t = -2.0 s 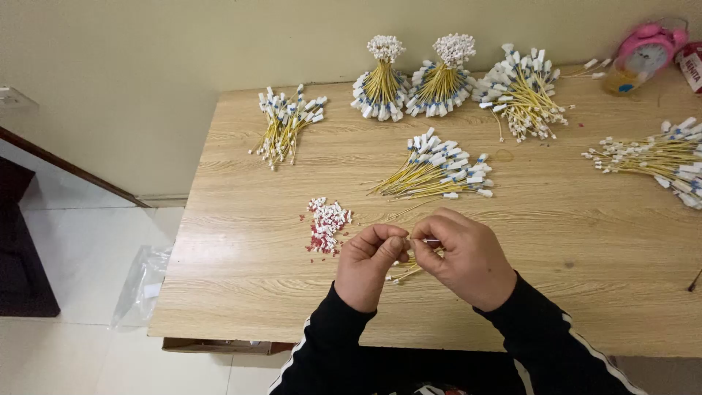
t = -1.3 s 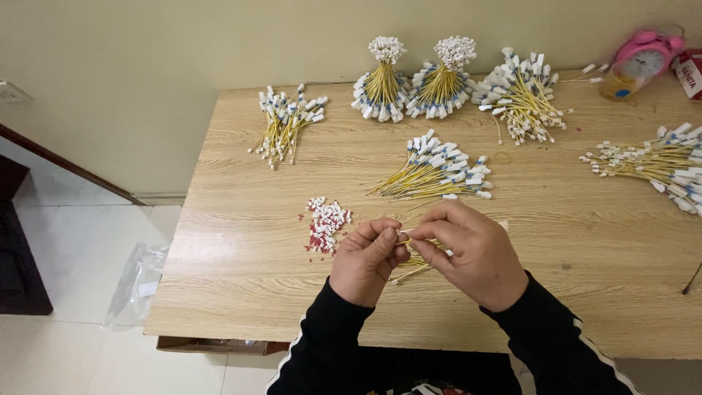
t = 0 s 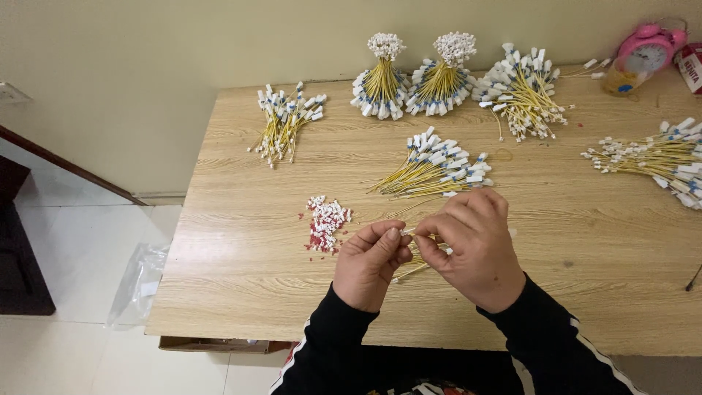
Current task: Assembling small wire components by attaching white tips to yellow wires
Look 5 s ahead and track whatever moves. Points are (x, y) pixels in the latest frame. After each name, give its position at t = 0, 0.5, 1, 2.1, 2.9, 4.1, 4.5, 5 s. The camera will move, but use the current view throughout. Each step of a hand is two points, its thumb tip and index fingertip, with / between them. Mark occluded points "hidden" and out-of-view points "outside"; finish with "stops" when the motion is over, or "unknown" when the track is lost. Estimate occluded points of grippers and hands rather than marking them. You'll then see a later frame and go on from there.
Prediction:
yellow wire with white and blue connector: hidden hidden hidden (427, 201) (431, 218) (435, 231) (431, 222) (431, 218)
left hand: (395, 231)/(401, 224) (396, 233)/(401, 225) (400, 235)/(403, 228) (392, 241)/(391, 233) (382, 231)/(384, 232) (348, 222)/(347, 218) (354, 219)/(350, 215) (391, 218)/(398, 213)
right hand: (420, 228)/(420, 234) (418, 228)/(420, 238) (417, 229)/(419, 238) (447, 204)/(447, 195) (464, 214)/(469, 210) (422, 232)/(419, 230) (416, 227)/(416, 224) (418, 217)/(418, 217)

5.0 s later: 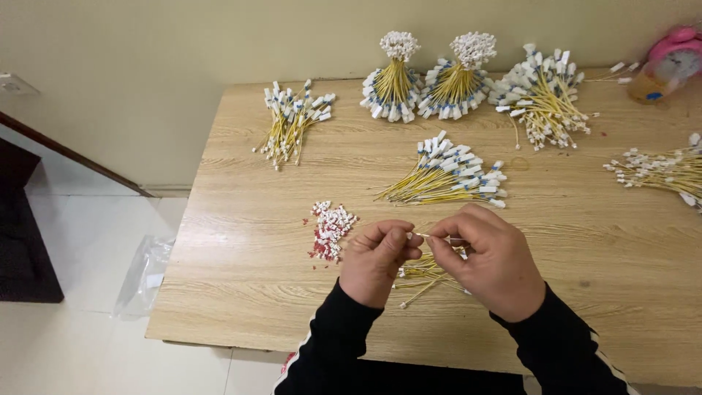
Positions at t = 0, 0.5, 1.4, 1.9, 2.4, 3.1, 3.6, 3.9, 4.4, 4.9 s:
yellow wire with white and blue connector: hidden hidden hidden hidden hidden hidden (464, 199) (460, 194) (459, 217) (431, 237)
left hand: (401, 232)/(409, 226) (406, 234)/(416, 232) (404, 234)/(413, 233) (405, 233)/(412, 231) (408, 235)/(415, 232) (403, 249)/(402, 247) (400, 241)/(399, 236) (441, 214)/(427, 184) (413, 228)/(416, 233) (419, 235)/(421, 236)
right hand: (431, 238)/(431, 238) (439, 241)/(436, 248) (430, 245)/(423, 242) (431, 243)/(433, 249) (437, 239)/(435, 250) (458, 229)/(456, 221) (490, 208)/(496, 200) (500, 199)/(500, 190) (491, 221)/(494, 204) (428, 232)/(418, 227)

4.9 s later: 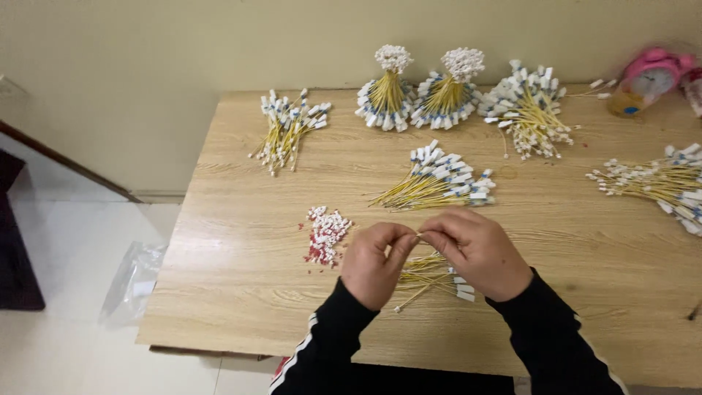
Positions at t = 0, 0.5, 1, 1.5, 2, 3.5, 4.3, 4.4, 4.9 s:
yellow wire with white and blue connector: (428, 237) (431, 229) (432, 229) (433, 233) (441, 241) (429, 250) (440, 244) (441, 243) (437, 248)
small white plastic tip: hidden hidden hidden hidden (399, 231) (403, 236) (410, 238) (411, 239) (417, 241)
left hand: (415, 235)/(417, 237) (335, 226)/(337, 219) (351, 224)/(350, 220) (373, 213)/(372, 202) (393, 231)/(399, 225) (395, 232)/(401, 229) (399, 235)/(406, 231) (400, 235)/(407, 232) (410, 238)/(412, 234)
right hand: (425, 233)/(416, 228) (432, 233)/(429, 231) (424, 231)/(422, 229) (421, 234)/(418, 232) (423, 240)/(425, 238) (418, 252)/(413, 250) (430, 241)/(433, 248) stops

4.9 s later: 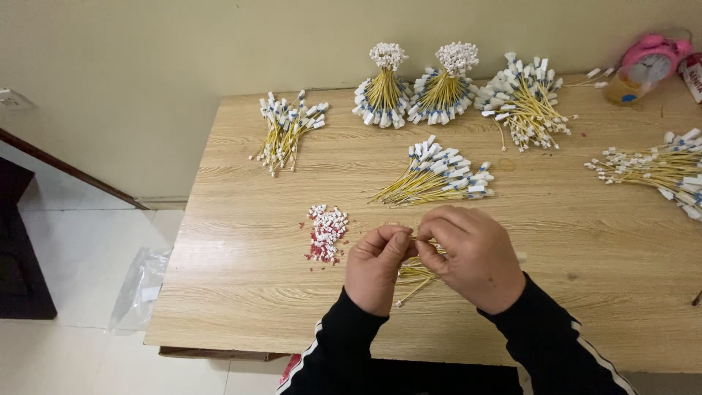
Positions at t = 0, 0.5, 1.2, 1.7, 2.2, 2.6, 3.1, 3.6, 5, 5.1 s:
yellow wire with white and blue connector: hidden hidden (450, 189) (433, 237) (432, 234) (430, 234) (433, 250) (434, 241) (428, 245) (430, 249)
left hand: (404, 233)/(407, 229) (397, 251)/(395, 248) (403, 227)/(398, 215) (429, 237)/(439, 250) (418, 242)/(419, 239) (397, 242)/(399, 240) (408, 278)/(407, 280) (343, 231)/(340, 225) (394, 243)/(396, 232) (395, 249)/(398, 237)
right hand: (422, 232)/(423, 243) (452, 220)/(449, 217) (477, 187)/(478, 179) (457, 234)/(456, 244) (452, 233)/(444, 221) (444, 228)/(441, 216) (425, 244)/(424, 247) (421, 242)/(419, 239) (414, 248)/(414, 245) (419, 250)/(418, 250)

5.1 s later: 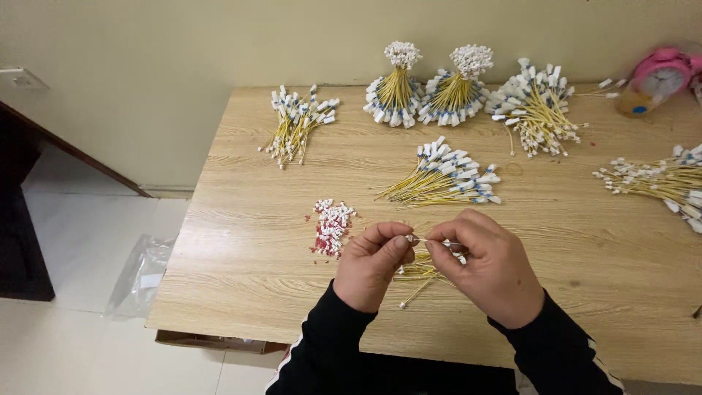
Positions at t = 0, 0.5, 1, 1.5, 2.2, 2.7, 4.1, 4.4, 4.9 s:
yellow wire with white and blue connector: hidden hidden hidden hidden hidden hidden (436, 198) (438, 229) (427, 242)
left hand: (405, 242)/(408, 231) (409, 247)/(412, 236) (412, 251)/(412, 244) (403, 236)/(408, 229) (408, 241)/(413, 232) (417, 246)/(417, 237) (439, 209)/(426, 183) (436, 231)/(437, 231) (403, 243)/(406, 246)
right hand: (432, 243)/(430, 243) (435, 243)/(435, 251) (427, 247)/(428, 254) (427, 254)/(419, 243) (433, 241)/(436, 239) (431, 240)/(431, 243) (462, 199)/(460, 190) (457, 226)/(447, 218) (431, 241)/(419, 234)

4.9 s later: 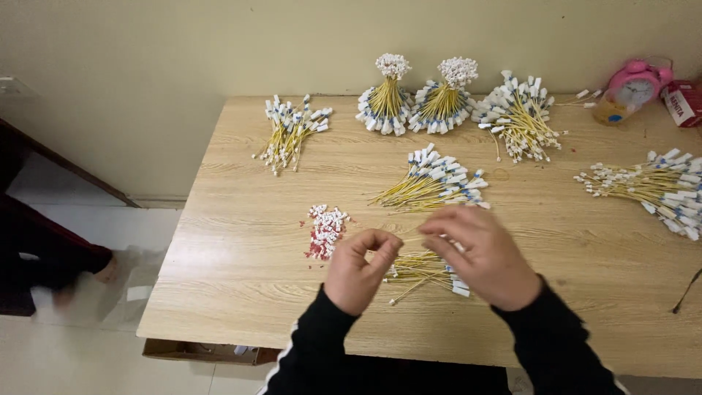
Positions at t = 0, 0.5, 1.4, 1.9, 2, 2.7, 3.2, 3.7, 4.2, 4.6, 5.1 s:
yellow wire with white and blue connector: (422, 239) (433, 250) (436, 231) (439, 240) (439, 243) (436, 247) (427, 246) (435, 243) (433, 244) (429, 244) (437, 254)
small white plastic tip: hidden hidden hidden (398, 235) (403, 239) (411, 245) (404, 238) (407, 241) (409, 242) hidden hidden
left hand: (399, 241)/(401, 244) (411, 266)/(409, 269) (353, 216)/(349, 212) (391, 235)/(396, 229) (394, 239)/(402, 232) (406, 246)/(411, 240) (397, 237)/(403, 232) (401, 242)/(406, 236) (404, 240)/(408, 235) (405, 240)/(408, 237) (397, 244)/(399, 242)
right hand: (426, 237)/(415, 231) (425, 246)/(425, 253) (421, 233)/(420, 231) (424, 242)/(423, 245) (426, 244)/(424, 246) (425, 242)/(428, 252) (420, 254)/(415, 243) (425, 244)/(428, 243) (421, 239)/(423, 243) (417, 236)/(420, 241) (475, 210)/(479, 207)

